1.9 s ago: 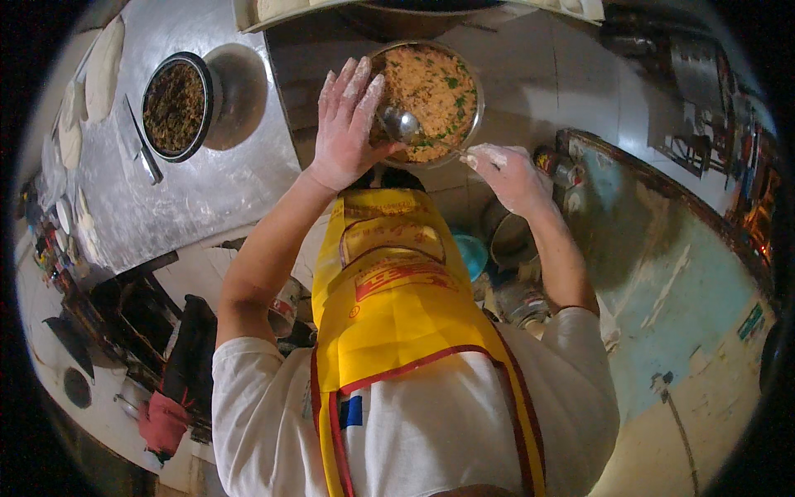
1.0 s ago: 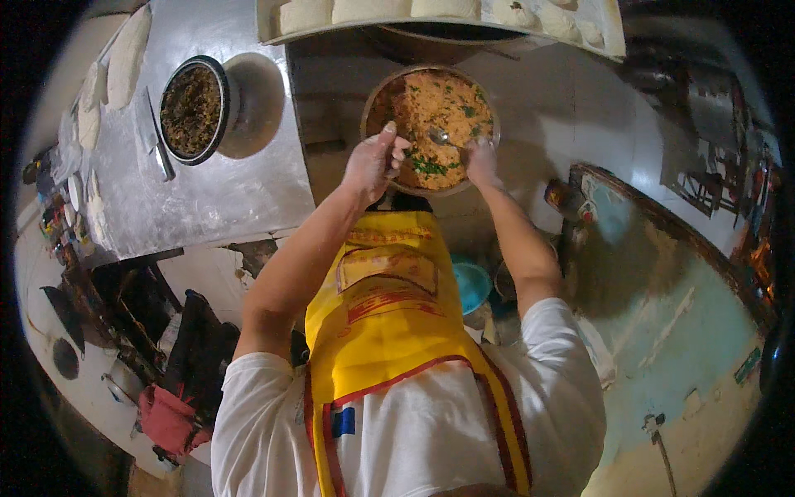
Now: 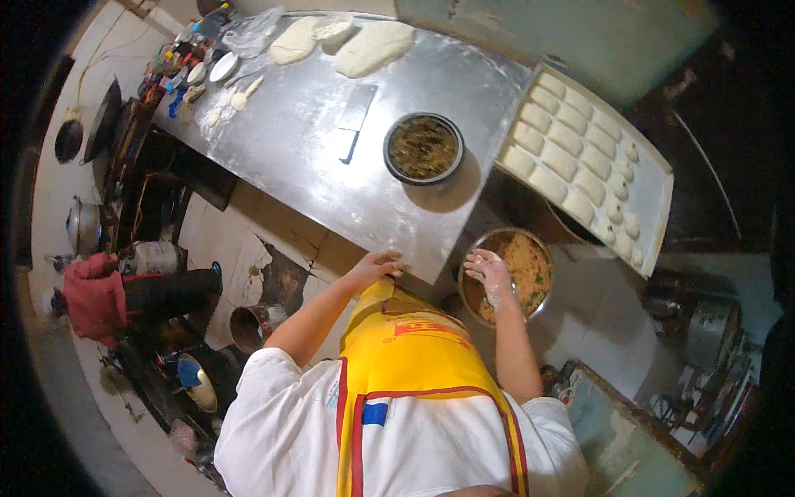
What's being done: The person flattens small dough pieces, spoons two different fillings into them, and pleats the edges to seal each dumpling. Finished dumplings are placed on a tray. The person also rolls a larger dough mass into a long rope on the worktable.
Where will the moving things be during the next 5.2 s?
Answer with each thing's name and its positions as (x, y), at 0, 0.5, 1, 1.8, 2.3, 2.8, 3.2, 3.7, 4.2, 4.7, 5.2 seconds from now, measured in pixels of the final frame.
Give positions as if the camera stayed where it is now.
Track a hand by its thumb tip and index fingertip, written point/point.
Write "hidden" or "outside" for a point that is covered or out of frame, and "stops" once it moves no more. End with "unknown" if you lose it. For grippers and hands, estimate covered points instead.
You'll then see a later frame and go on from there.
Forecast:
dark-rimmed bowl of green-brown filling: (424, 149) (436, 152) (335, 93) (278, 77) stops
steel cleaver: (356, 119) (356, 119) hidden hidden (373, 126) (433, 102) (436, 107) (440, 113) (445, 118) (445, 118) (408, 65)
large dough mass: (374, 48) (374, 48) (374, 48) (374, 48) (374, 48) (374, 48) (373, 56) (370, 68) (353, 110) (360, 143) (348, 147)
left hand: (396, 264)/(400, 256) (286, 170)/(279, 160) (285, 160)/(277, 149) (281, 167)/(272, 152) (278, 164)/(269, 148) (276, 164)/(267, 148) (275, 165)/(267, 149) (298, 140)/(295, 126) (338, 117)/(342, 109) (346, 141)/(348, 122) (314, 142)/(309, 126)
right hand: (477, 259)/(474, 253) (463, 186)/(472, 189) (377, 113)/(377, 111) (304, 78)/(307, 85) (363, 154)/(385, 137) (429, 82)/(440, 78) (366, 37)/(384, 34) (402, 67)/(410, 65) (347, 125)/(358, 115) (469, 138)/(478, 125) (419, 76)/(431, 74)

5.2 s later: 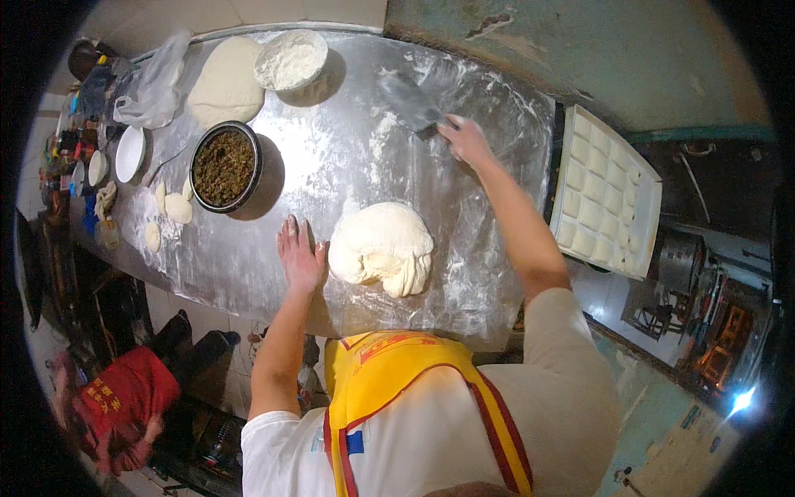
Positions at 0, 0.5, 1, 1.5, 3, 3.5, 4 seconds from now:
steel cleaver: (414, 104) (421, 80) (408, 137) (428, 247) (425, 119) stops
large dough mass: (381, 247) (381, 247) (381, 247) (381, 247) (375, 281) (384, 228) (355, 256)
left hand: (321, 244)/(304, 222) (321, 245)/(302, 222) (321, 245)/(302, 222) (323, 242)/(311, 220) (375, 271)/(368, 250) (388, 255)/(370, 225) (383, 250)/(378, 219)
right hand: (438, 126)/(444, 114) (445, 106)/(453, 98) (442, 159)/(445, 146) (482, 243)/(470, 224) (376, 279)/(367, 258) (418, 175)/(437, 162) (423, 253)/(417, 251)

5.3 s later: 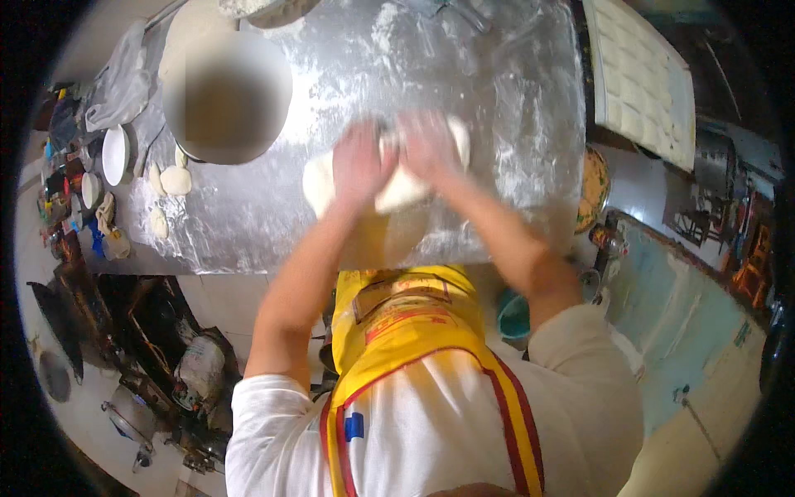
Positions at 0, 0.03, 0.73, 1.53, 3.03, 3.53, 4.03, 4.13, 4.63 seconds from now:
large dough mass: (386, 166) (389, 179) (417, 200) (380, 176) (397, 163) (397, 107) (395, 165) (395, 208) (379, 199)
left hand: (404, 126)/(382, 113) (408, 150)/(381, 124) (421, 184)/(395, 150) (362, 163)/(340, 131) (361, 128)/(343, 123) (377, 91)/(350, 72) (355, 172)/(335, 142) (347, 219)/(325, 185) (317, 214)/(293, 181)
right hand: (384, 129)/(387, 101) (386, 156)/(389, 122) (411, 198)/(404, 165) (369, 161)/(376, 120) (440, 142)/(443, 125) (445, 78)/(448, 54) (369, 166)/(371, 132) (399, 225)/(397, 183) (430, 168)/(435, 130)

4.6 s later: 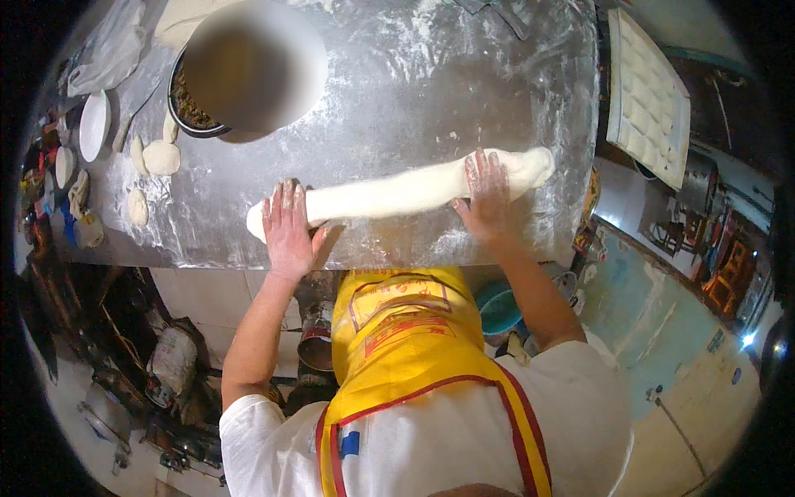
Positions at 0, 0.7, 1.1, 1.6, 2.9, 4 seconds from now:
large dough mass: (397, 194) (387, 163) (447, 145) (430, 144) (392, 209) (406, 140)
left hand: (327, 206)/(304, 167) (163, 252)/(159, 235) (419, 191)/(399, 151) (465, 206)/(464, 187) (403, 206)/(390, 172) (450, 167)/(424, 133)
right hand: (449, 166)/(461, 128) (512, 112)/(525, 93) (526, 114)/(525, 99) (437, 156)/(426, 128) (401, 204)/(399, 170) outside

